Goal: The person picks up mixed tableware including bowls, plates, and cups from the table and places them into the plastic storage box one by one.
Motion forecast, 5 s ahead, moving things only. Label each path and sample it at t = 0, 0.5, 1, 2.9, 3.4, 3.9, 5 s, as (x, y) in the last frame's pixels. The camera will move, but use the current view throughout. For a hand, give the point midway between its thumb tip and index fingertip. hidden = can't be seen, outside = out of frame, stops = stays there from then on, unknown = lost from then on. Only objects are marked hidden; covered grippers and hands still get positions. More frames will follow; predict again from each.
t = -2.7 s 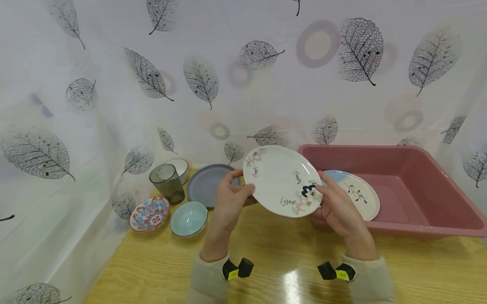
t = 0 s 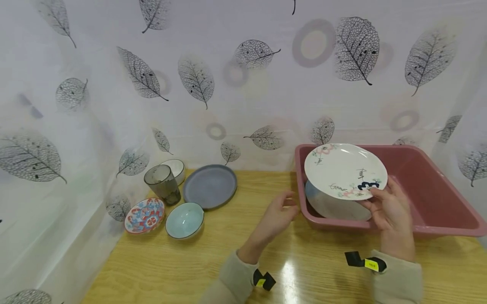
white floral plate: (345, 171) (349, 179) (345, 184) (340, 193) stops
left hand: (297, 201) (304, 203) (308, 203) (310, 205) (311, 206) (313, 206) (309, 208)
right hand: (376, 177) (378, 181) (371, 182) (368, 207) (363, 207) (363, 206) (357, 176)

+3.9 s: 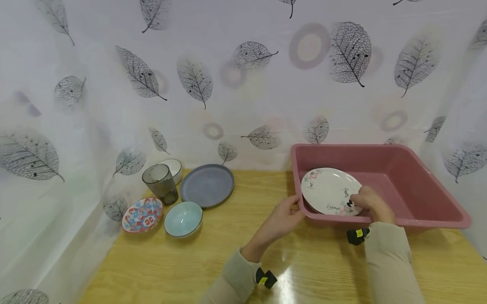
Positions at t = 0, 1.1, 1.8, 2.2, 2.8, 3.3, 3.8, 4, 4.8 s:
gray plate: (207, 186) (207, 186) (207, 186) (207, 186) (207, 186) (207, 186) (207, 185) (208, 186) (217, 186)
left hand: (310, 202) (306, 205) (291, 200) (253, 186) (233, 193) (227, 192) (227, 189) (226, 191) (238, 194)
right hand: (356, 202) (351, 173) (323, 182) (324, 183) (328, 182) (329, 182) (332, 181) (332, 181) (337, 180)

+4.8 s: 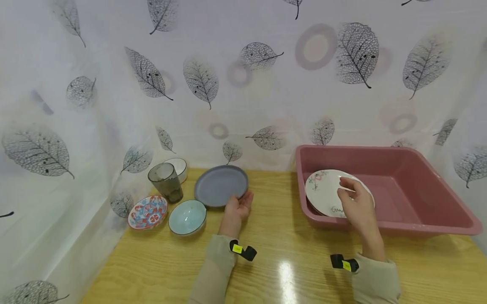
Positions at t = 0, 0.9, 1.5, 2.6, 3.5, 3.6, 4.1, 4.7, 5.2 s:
gray plate: (221, 186) (230, 187) (234, 185) (236, 173) (254, 164) (256, 164) (264, 166) (287, 173) (295, 178)
left hand: (242, 194) (239, 194) (231, 200) (231, 189) (242, 180) (243, 179) (249, 181) (267, 188) (275, 191)
right hand: (342, 183) (340, 183) (340, 183) (342, 182) (337, 178) (335, 176) (324, 176) (321, 179) (326, 184)

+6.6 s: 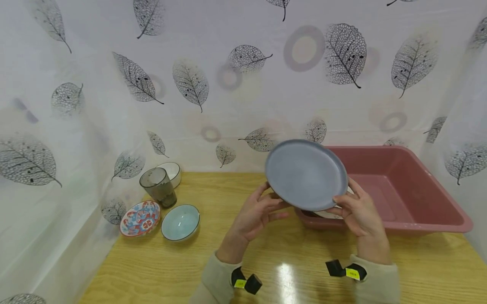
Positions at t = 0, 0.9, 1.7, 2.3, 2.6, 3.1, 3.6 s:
gray plate: (306, 175) (327, 174) (341, 178) (338, 182) stops
left hand: (279, 190) (289, 201) (299, 204) stops
right hand: (336, 184) (355, 185) (368, 185) (365, 185) (364, 186) stops

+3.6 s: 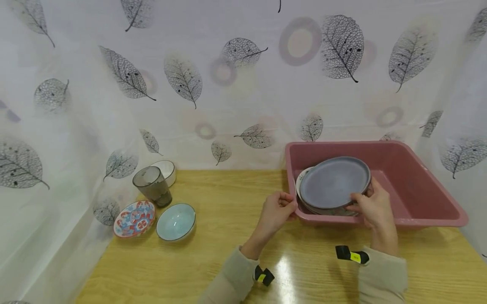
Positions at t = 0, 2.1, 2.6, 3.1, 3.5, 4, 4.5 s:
gray plate: (335, 182) hidden hidden (329, 190) stops

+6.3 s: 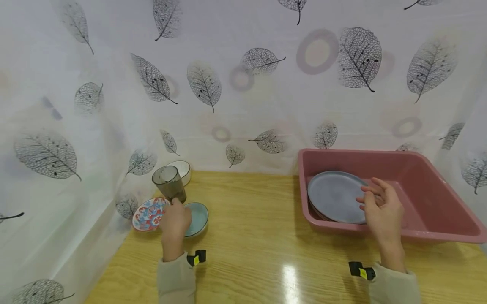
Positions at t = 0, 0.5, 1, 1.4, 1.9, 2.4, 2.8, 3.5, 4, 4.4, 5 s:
light blue bowl: (193, 220) (191, 219) (191, 219) (198, 217) (204, 214) (208, 208) (218, 204) (234, 194) (253, 189) (274, 190) (297, 199)
left hand: (179, 206) (176, 217) (177, 220) (183, 216) (188, 212) (193, 207) (202, 201) (219, 190) (237, 185) (258, 184) (279, 190)
right hand: (371, 184) (370, 185) (369, 185) (369, 186) (369, 186) (367, 186) (368, 186) (361, 185) (349, 184) (333, 184) (318, 190)

